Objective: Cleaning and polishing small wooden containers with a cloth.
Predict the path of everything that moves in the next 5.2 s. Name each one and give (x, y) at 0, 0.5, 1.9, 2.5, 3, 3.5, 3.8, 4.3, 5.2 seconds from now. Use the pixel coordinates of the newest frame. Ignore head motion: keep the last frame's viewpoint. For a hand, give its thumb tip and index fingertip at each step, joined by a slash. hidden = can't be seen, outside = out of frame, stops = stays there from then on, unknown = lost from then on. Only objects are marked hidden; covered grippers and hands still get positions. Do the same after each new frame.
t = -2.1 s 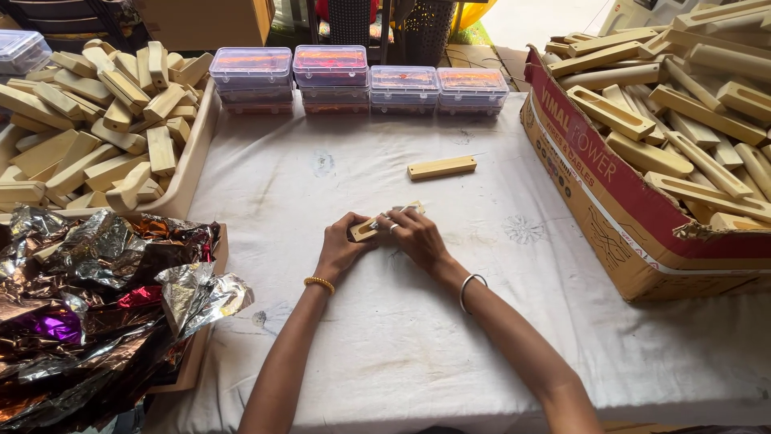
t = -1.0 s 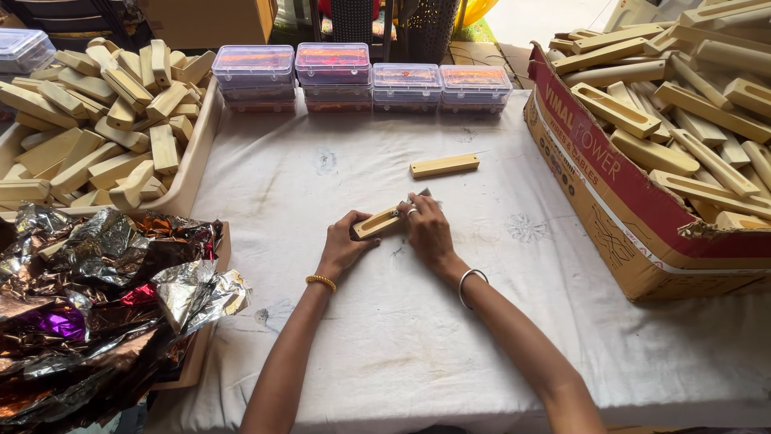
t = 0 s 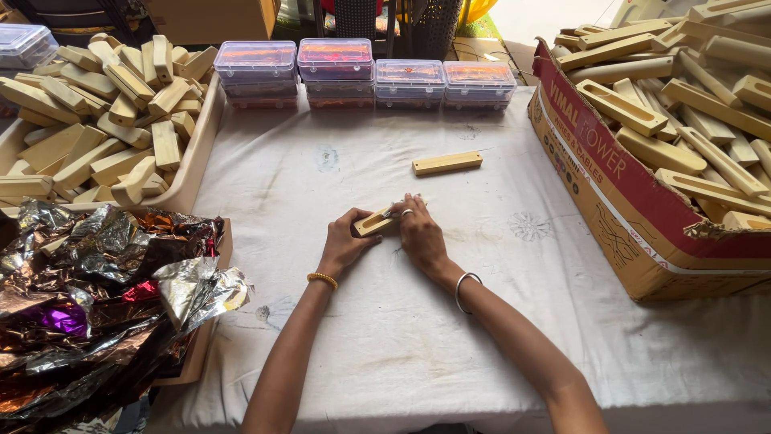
small grey cloth: (402, 205) (406, 206) (383, 215) (399, 195) (359, 213) (407, 191) (370, 204) (403, 191) (357, 209)
left hand: (383, 240)/(372, 217) (383, 240)/(373, 218) (380, 239)/(374, 216) (377, 233)/(348, 188) (375, 230)/(356, 190) (363, 226)/(370, 199) (380, 227)/(359, 187) (372, 229)/(378, 204) (372, 217)/(358, 203)
right hand: (404, 214)/(398, 207) (402, 215)/(397, 206) (394, 216)/(391, 208) (387, 229)/(395, 190) (363, 243)/(356, 214) (412, 207)/(406, 190) (375, 234)/(366, 209) (425, 215)/(405, 191) (380, 238)/(370, 205)

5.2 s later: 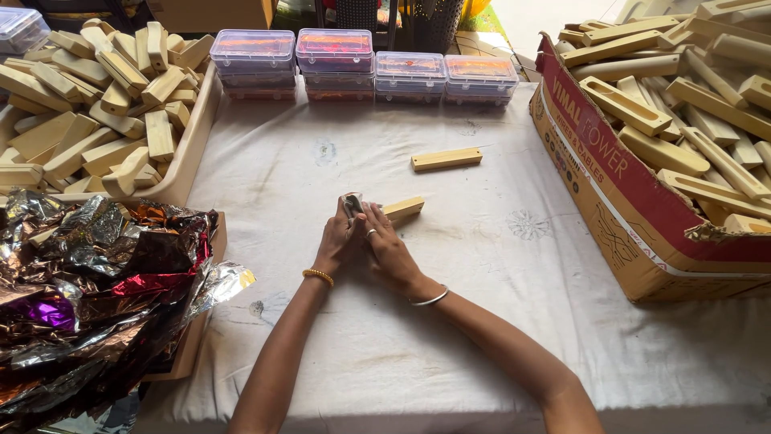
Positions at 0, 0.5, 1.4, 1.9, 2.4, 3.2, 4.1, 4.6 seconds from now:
slotted wooden container: (389, 212) (385, 210) (397, 201) (388, 195) (417, 201) (359, 176) (344, 174) (348, 175)
small grey cloth: (353, 206) (414, 185) (427, 191) (398, 221) (435, 209) (414, 236) (397, 228) (403, 227)
left hand: (368, 215)/(355, 199) (376, 219)/(367, 219) (391, 224)/(377, 216) (376, 209)/(386, 236) (404, 227)/(405, 238) (363, 204)/(379, 210) (349, 202)/(365, 204) (352, 204)/(369, 205)
right hand: (376, 236)/(367, 202) (422, 203)/(414, 179) (437, 185)/(424, 184) (404, 200)/(385, 195) (466, 176)/(425, 172) (414, 242)/(429, 217) (393, 243)/(396, 199) (406, 207)/(414, 206)

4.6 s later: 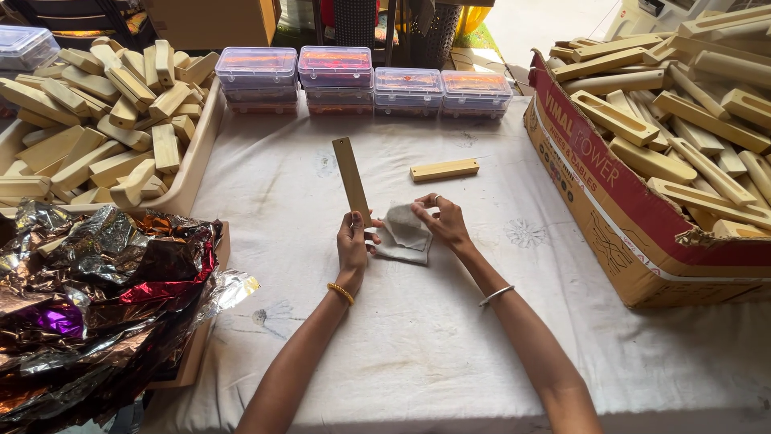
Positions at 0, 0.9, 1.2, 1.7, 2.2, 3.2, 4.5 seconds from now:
slotted wooden container: (352, 184) (352, 184) (356, 184) (355, 184) (352, 184) (391, 195) (373, 194)
small grey cloth: (405, 235) (407, 232) (403, 233) (402, 232) (410, 232) (400, 211) (409, 207)
left hand: (356, 212)/(372, 213) (356, 211)/(372, 215) (357, 210)/(373, 215) (357, 209)/(373, 214) (356, 210)/(371, 213) (392, 226)/(397, 244) (362, 216)/(379, 221)
right hand: (408, 215)/(416, 214) (425, 209)/(444, 213) (398, 245)/(413, 227) (400, 228)/(413, 216) (409, 231)/(407, 222) (404, 202)/(396, 194) (414, 198)/(417, 195)

